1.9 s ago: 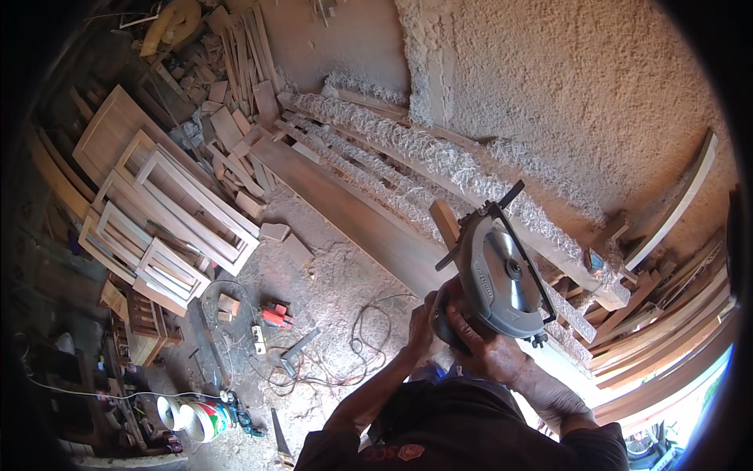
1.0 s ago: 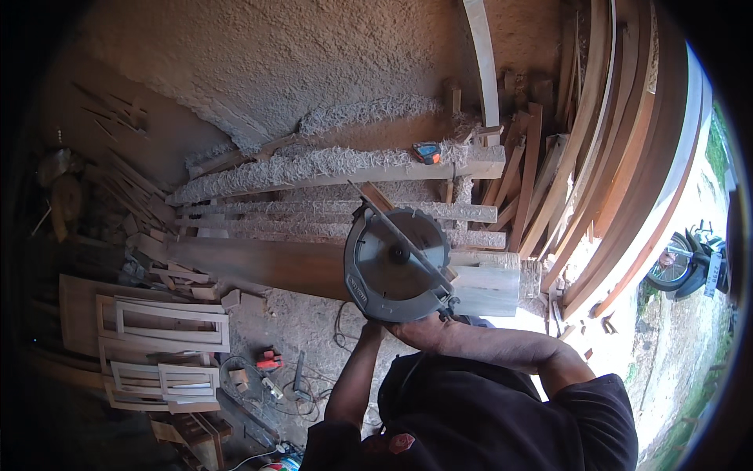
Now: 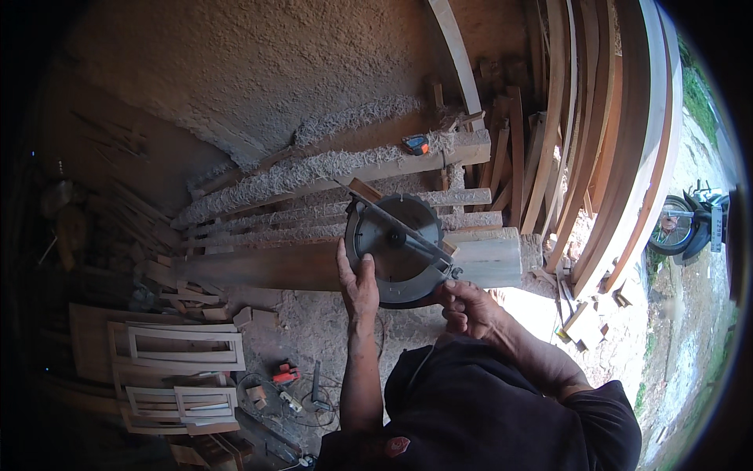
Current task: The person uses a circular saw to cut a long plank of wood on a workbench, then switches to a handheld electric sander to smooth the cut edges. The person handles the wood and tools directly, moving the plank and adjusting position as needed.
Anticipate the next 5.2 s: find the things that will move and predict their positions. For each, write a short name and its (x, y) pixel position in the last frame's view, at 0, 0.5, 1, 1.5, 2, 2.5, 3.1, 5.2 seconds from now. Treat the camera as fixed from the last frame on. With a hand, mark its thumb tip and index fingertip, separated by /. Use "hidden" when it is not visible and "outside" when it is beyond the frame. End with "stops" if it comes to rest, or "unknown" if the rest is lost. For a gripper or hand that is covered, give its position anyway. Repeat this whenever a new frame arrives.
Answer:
circular saw with edge guide: (394, 248) (397, 246) (397, 248) (398, 248) (399, 246) (400, 247) (400, 245) (558, 262)
long wide wooden plank: (320, 266) (320, 266) (320, 266) (320, 266) (320, 266) (320, 266) (320, 266) (387, 264)
left hand: (366, 255)/(341, 237) (361, 250)/(343, 234) (357, 249)/(345, 230) (357, 249)/(346, 230) (361, 254)/(342, 245) (361, 254)/(342, 245) (362, 254)/(342, 244) (485, 309)/(463, 268)
right hand: (452, 279)/(446, 301) (457, 292)/(448, 279) (458, 277)/(433, 278) (448, 251)/(428, 261) (461, 294)/(463, 275) (459, 292)/(466, 277) (465, 274)/(451, 300) (590, 272)/(568, 253)

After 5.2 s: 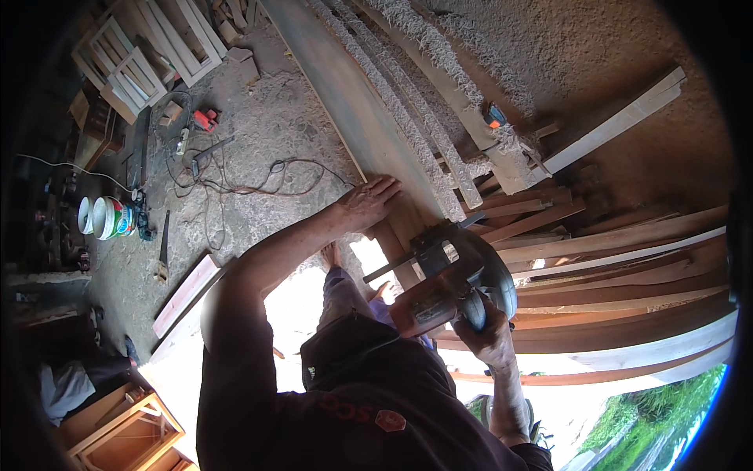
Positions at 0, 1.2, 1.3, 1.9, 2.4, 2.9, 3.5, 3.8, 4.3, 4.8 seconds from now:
circular saw with edge guide: (453, 283) (455, 285) (456, 285) (454, 279) (445, 262) (431, 235) (419, 205) (406, 186) (387, 162) (371, 130)
long wide wooden plank: (365, 124) (364, 124) (364, 125) (365, 120) (357, 111) (349, 96) (348, 87) (342, 74) stops
left hand: (366, 237)/(396, 194) (371, 234)/(396, 191) (371, 235)/(397, 192) (367, 226)/(398, 189) (364, 210)/(393, 179) (359, 168)/(372, 150) (335, 172)/(357, 134) (317, 159)/(301, 148) (331, 184)/(338, 205) (304, 148)/(318, 163)
right hand: (459, 324)/(466, 290) (451, 320)/(460, 306) (452, 321)/(461, 307) (453, 316)/(458, 302) (447, 300)/(448, 280) (434, 273)/(434, 248) (414, 235)/(416, 215) (400, 212)/(403, 194) (378, 177)/(382, 163) (353, 143)/(352, 133)

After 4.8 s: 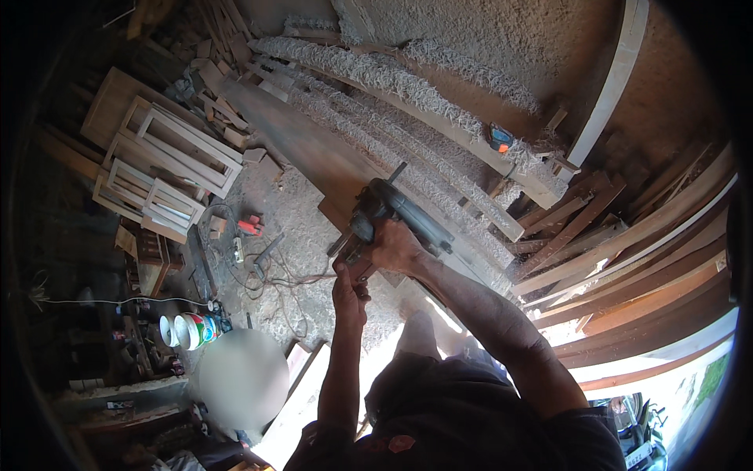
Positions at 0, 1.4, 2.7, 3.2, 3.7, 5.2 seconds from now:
circular saw with edge guide: (388, 225) (332, 180) (297, 140) (286, 133) (278, 127) (255, 107)
left hand: (337, 265)/(356, 268) (336, 278)/(332, 277) (257, 176)/(276, 188) (247, 168)/(262, 173) (240, 158)/(254, 162) (230, 137)/(243, 144)
right hand: (374, 250)/(372, 237) (309, 197)/(318, 186) (272, 154)/(278, 148) (260, 145)/(259, 132) (249, 137)/(251, 127) (236, 115)/(241, 110)

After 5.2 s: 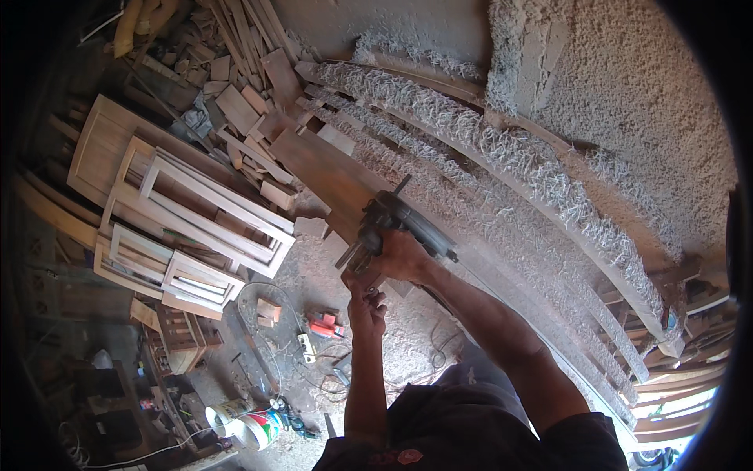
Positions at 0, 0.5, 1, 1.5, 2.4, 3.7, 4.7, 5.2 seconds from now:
circular saw with edge guide: (394, 232) (368, 213) (347, 195) (332, 183) (300, 159) (275, 136) (345, 140) (430, 200)
left hand: (347, 281)/(367, 286) (332, 260)/(354, 268) (310, 240)/(331, 248) (298, 221)/(302, 225) (275, 194)/(292, 199) (255, 167)/(270, 171) (339, 194)/(314, 162) (424, 247)/(412, 224)
right hand: (373, 260)/(372, 239) (354, 238)/(358, 221) (329, 217)/(332, 200) (305, 199)/(302, 181) (285, 170)/(290, 162) (264, 144)/(269, 143) (339, 171)/(343, 147) (395, 267)/(394, 225)

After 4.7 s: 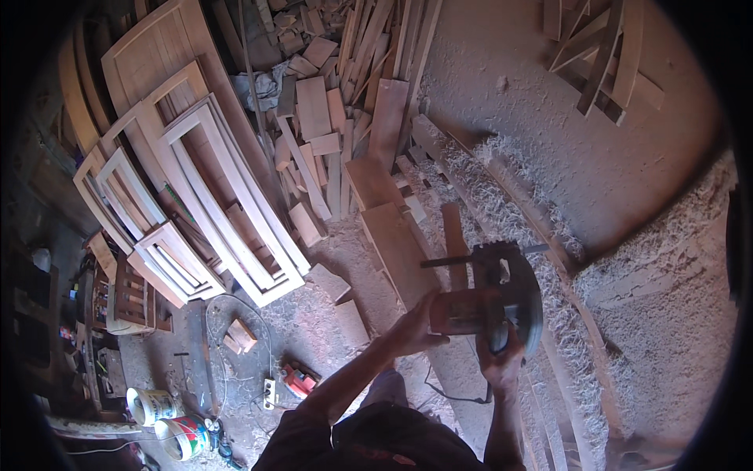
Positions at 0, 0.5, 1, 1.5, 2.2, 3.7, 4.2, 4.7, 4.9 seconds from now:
circular saw with edge guide: (494, 301) (537, 400) (496, 399) (496, 414) (494, 418) (487, 415) (492, 416) stops
left hand: (447, 337)/(439, 290) (476, 396)/(477, 374) (455, 403)/(463, 387) (478, 396)/(474, 369) (472, 390)/(466, 362) (454, 390)/(454, 368) (465, 393)/(464, 372) (469, 394)/(469, 372) (473, 398)/(469, 373)
right hand: (481, 338)/(496, 316) (478, 434)/(501, 408) (441, 439)/(454, 421) (447, 455)/(454, 446) (507, 467)/(506, 451) outside/(483, 468) outside/(507, 460) (469, 469)/(510, 448) (472, 464)/(512, 453)

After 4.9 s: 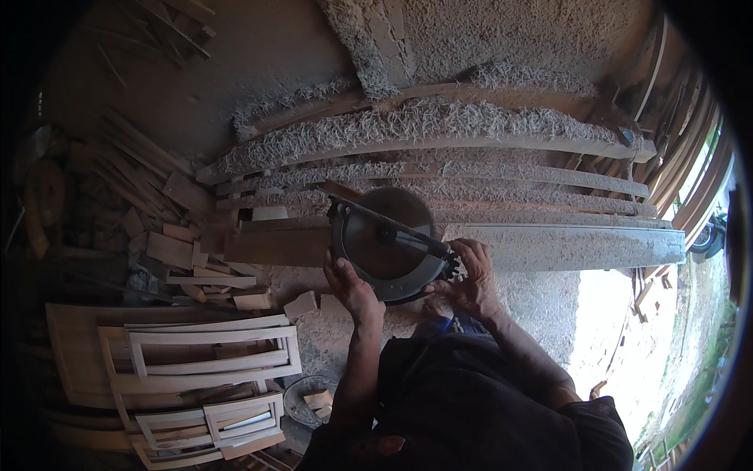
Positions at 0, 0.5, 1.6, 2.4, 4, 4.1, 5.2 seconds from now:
circular saw with edge guide: (385, 244) (383, 243) (385, 243) (510, 204) (707, 219) (709, 221) (693, 250)
long wide wooden plank: (500, 248) (500, 248) (500, 248) (431, 239) (622, 257) (622, 257) (625, 249)
right hand: (426, 290)/(450, 241) (452, 265)/(450, 247) (433, 311)/(433, 294) (525, 245)/(523, 213) (719, 243)/(715, 236) (720, 246)/(716, 237) (703, 262)/(698, 251)

